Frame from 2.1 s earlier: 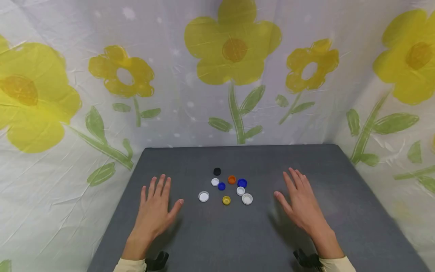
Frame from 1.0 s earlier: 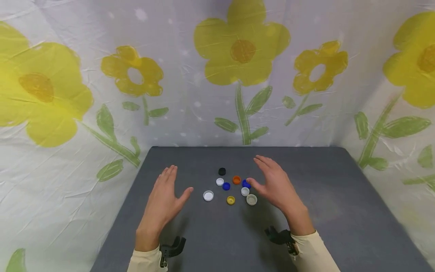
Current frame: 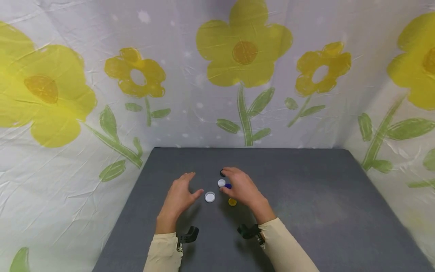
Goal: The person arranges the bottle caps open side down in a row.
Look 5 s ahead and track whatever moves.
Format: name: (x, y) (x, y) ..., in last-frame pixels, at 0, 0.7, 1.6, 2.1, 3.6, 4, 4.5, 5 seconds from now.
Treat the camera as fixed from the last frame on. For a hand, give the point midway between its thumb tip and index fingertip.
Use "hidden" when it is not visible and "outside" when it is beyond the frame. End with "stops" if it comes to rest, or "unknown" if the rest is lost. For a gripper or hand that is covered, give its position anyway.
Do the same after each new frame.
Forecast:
large white bottle cap: (210, 197) (210, 197) (210, 195) (214, 190) (223, 196) (222, 192) (221, 195) (222, 198)
left hand: (195, 182) (202, 192) (205, 194) (208, 190) (219, 195) (217, 194) stops
right hand: (217, 181) (211, 192) (210, 195) (213, 189) (222, 194) (223, 190) (221, 195) (221, 199)

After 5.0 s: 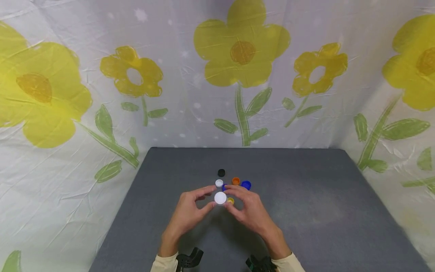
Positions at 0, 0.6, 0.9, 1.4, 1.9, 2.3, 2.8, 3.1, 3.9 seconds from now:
large white bottle cap: (220, 198) (213, 215) (210, 223) (208, 229) (209, 232) stops
left hand: (213, 196) (207, 214) (205, 222) (202, 227) (202, 231) (202, 229) (203, 207) (207, 193) (218, 190)
right hand: (219, 199) (211, 214) (209, 222) (207, 228) (207, 232) (208, 231) (220, 205) (228, 191) (231, 188)

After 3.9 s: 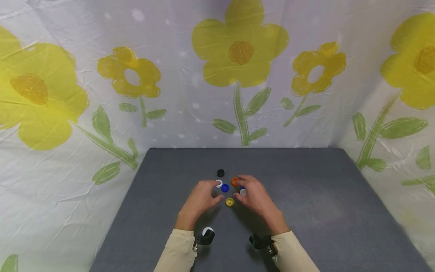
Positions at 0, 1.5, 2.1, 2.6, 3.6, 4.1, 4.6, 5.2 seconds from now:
left hand: (218, 190) (226, 202) (226, 198) (226, 200) (227, 205) (224, 201) (225, 203) (227, 206)
right hand: (230, 188) (229, 202) (230, 198) (230, 201) (229, 206) (230, 200) (228, 201) (229, 206)

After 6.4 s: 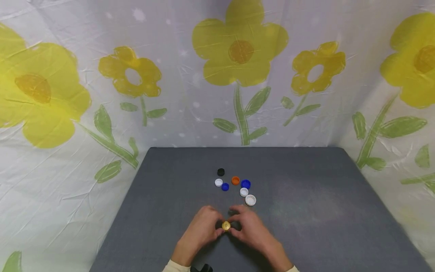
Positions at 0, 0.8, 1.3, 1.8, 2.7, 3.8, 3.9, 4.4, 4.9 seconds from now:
large white bottle cap: (251, 199) (251, 199) (251, 199) (251, 199) (251, 199) (249, 199) (248, 199) (245, 201) (243, 204)
left hand: (220, 226) (219, 226) (227, 198) (237, 199) (242, 202) (241, 200) (240, 200) (237, 202) (234, 204)
right hand: (225, 225) (225, 226) (248, 197) (251, 196) (250, 200) (247, 200) (247, 200) (243, 202) (241, 204)

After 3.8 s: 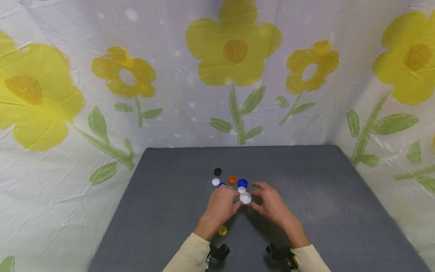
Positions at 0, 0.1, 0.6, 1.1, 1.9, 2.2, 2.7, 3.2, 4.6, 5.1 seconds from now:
large white bottle cap: (245, 198) (245, 198) (241, 200) (239, 202) (240, 198) (238, 196) (239, 197) (242, 199) (242, 224) (241, 227)
left hand: (238, 199) (237, 199) (233, 201) (231, 203) (233, 200) (232, 199) (232, 200) (236, 199) (235, 222) (234, 227)
right hand: (244, 199) (244, 199) (240, 202) (237, 203) (238, 200) (239, 195) (237, 197) (240, 199) (241, 223) (239, 227)

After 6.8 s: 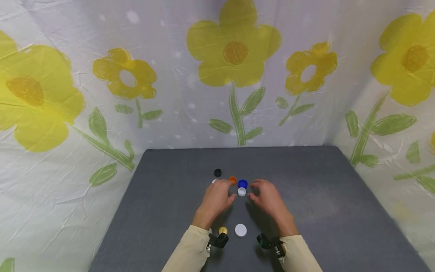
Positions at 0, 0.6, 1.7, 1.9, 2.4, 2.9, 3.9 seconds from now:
left hand: (231, 189) (233, 193) (236, 192) (236, 190) (238, 190) (240, 194) (240, 196)

